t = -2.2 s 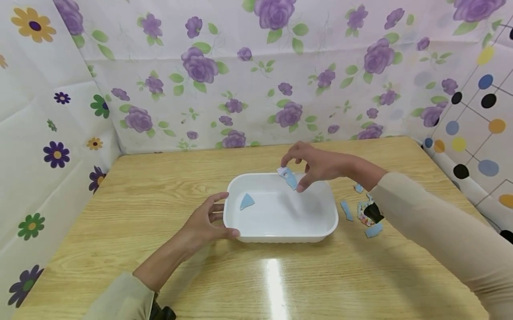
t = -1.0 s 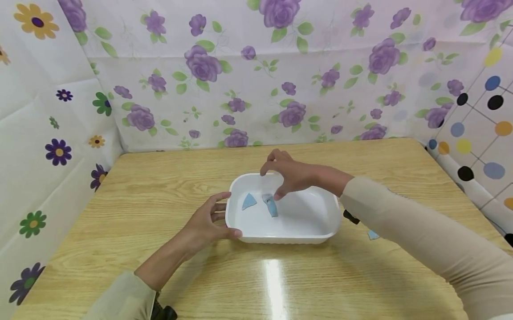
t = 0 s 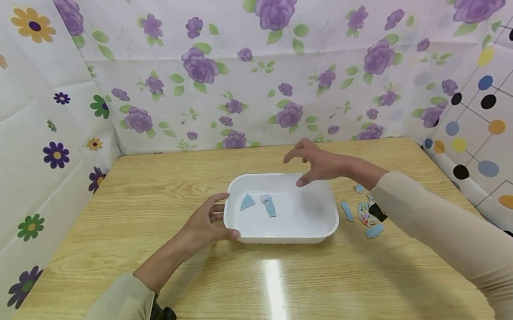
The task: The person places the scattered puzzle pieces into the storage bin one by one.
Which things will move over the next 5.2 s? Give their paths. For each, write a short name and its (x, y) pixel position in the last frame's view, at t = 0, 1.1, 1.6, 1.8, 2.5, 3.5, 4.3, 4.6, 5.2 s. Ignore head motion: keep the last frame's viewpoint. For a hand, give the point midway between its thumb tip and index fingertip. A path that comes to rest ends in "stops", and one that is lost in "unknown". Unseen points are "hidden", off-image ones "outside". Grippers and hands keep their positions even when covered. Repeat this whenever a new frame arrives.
right hand: (286, 173) (313, 163) (330, 164) (334, 166) (357, 172) (370, 195) (367, 204) stops

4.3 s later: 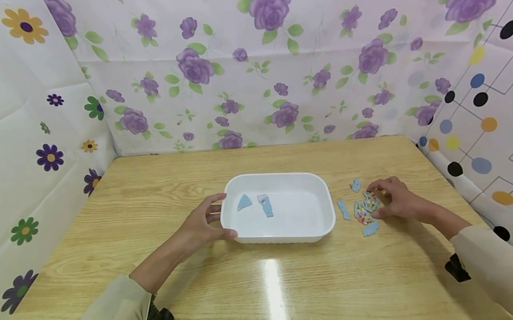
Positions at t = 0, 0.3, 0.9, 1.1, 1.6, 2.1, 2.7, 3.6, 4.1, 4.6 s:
multicolored patterned puzzle piece: (371, 202) (370, 204) (367, 206) (367, 207) (365, 205) (367, 200) (364, 188) (342, 169) (321, 172) (303, 176)
right hand: (363, 202) (364, 203) (362, 203) (362, 203) (363, 202) (365, 196) (362, 186) (340, 166) (320, 168) (301, 172)

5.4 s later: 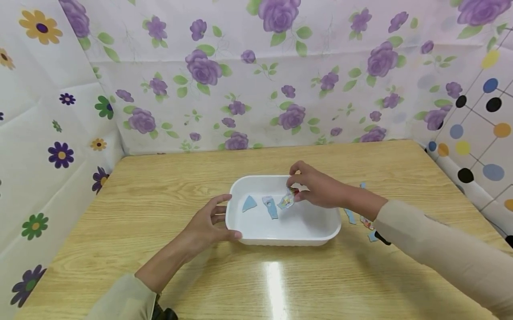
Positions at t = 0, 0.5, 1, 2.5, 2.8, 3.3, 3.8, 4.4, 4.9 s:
right hand: (287, 192) (291, 182) (307, 181) (356, 180) (355, 182) (355, 187) stops

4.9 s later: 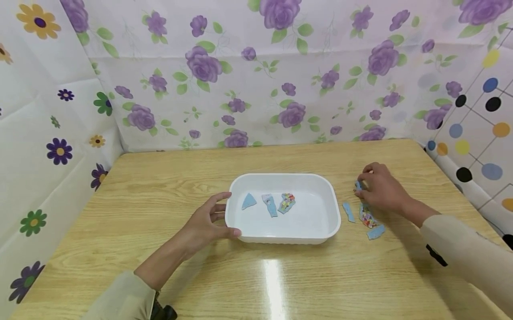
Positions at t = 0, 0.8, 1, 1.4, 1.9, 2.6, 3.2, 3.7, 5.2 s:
small blue puzzle piece: (358, 186) (360, 177) (361, 175) (353, 166) (340, 165) (309, 187) (301, 205) stops
right hand: (351, 187) (353, 176) (353, 174) (346, 167) (333, 166) (304, 188) (297, 192) (313, 183) (350, 203)

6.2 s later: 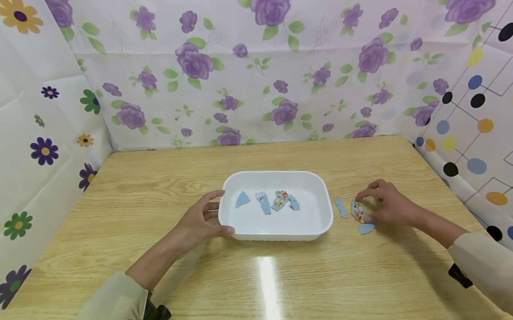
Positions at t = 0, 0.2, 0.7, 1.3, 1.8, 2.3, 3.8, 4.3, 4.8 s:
wide multicolored patterned puzzle piece: (358, 212) (358, 209) (358, 209) (357, 207) (356, 204) (360, 193) (330, 171) (313, 175) (279, 192)
right hand: (353, 208) (353, 207) (352, 206) (351, 204) (352, 199) (356, 190) (327, 168) (310, 173) (277, 188)

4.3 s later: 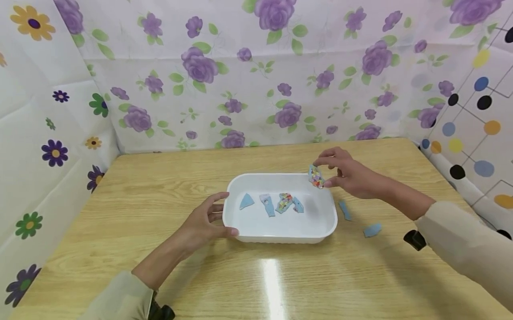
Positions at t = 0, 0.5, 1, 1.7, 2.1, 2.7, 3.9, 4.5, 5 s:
wide multicolored patterned puzzle piece: (317, 177) (283, 194) (259, 207) (251, 225) stops
right hand: (314, 175) (280, 189) (257, 203) (262, 197) (271, 195) (297, 181) (340, 179) (349, 189) (360, 202)

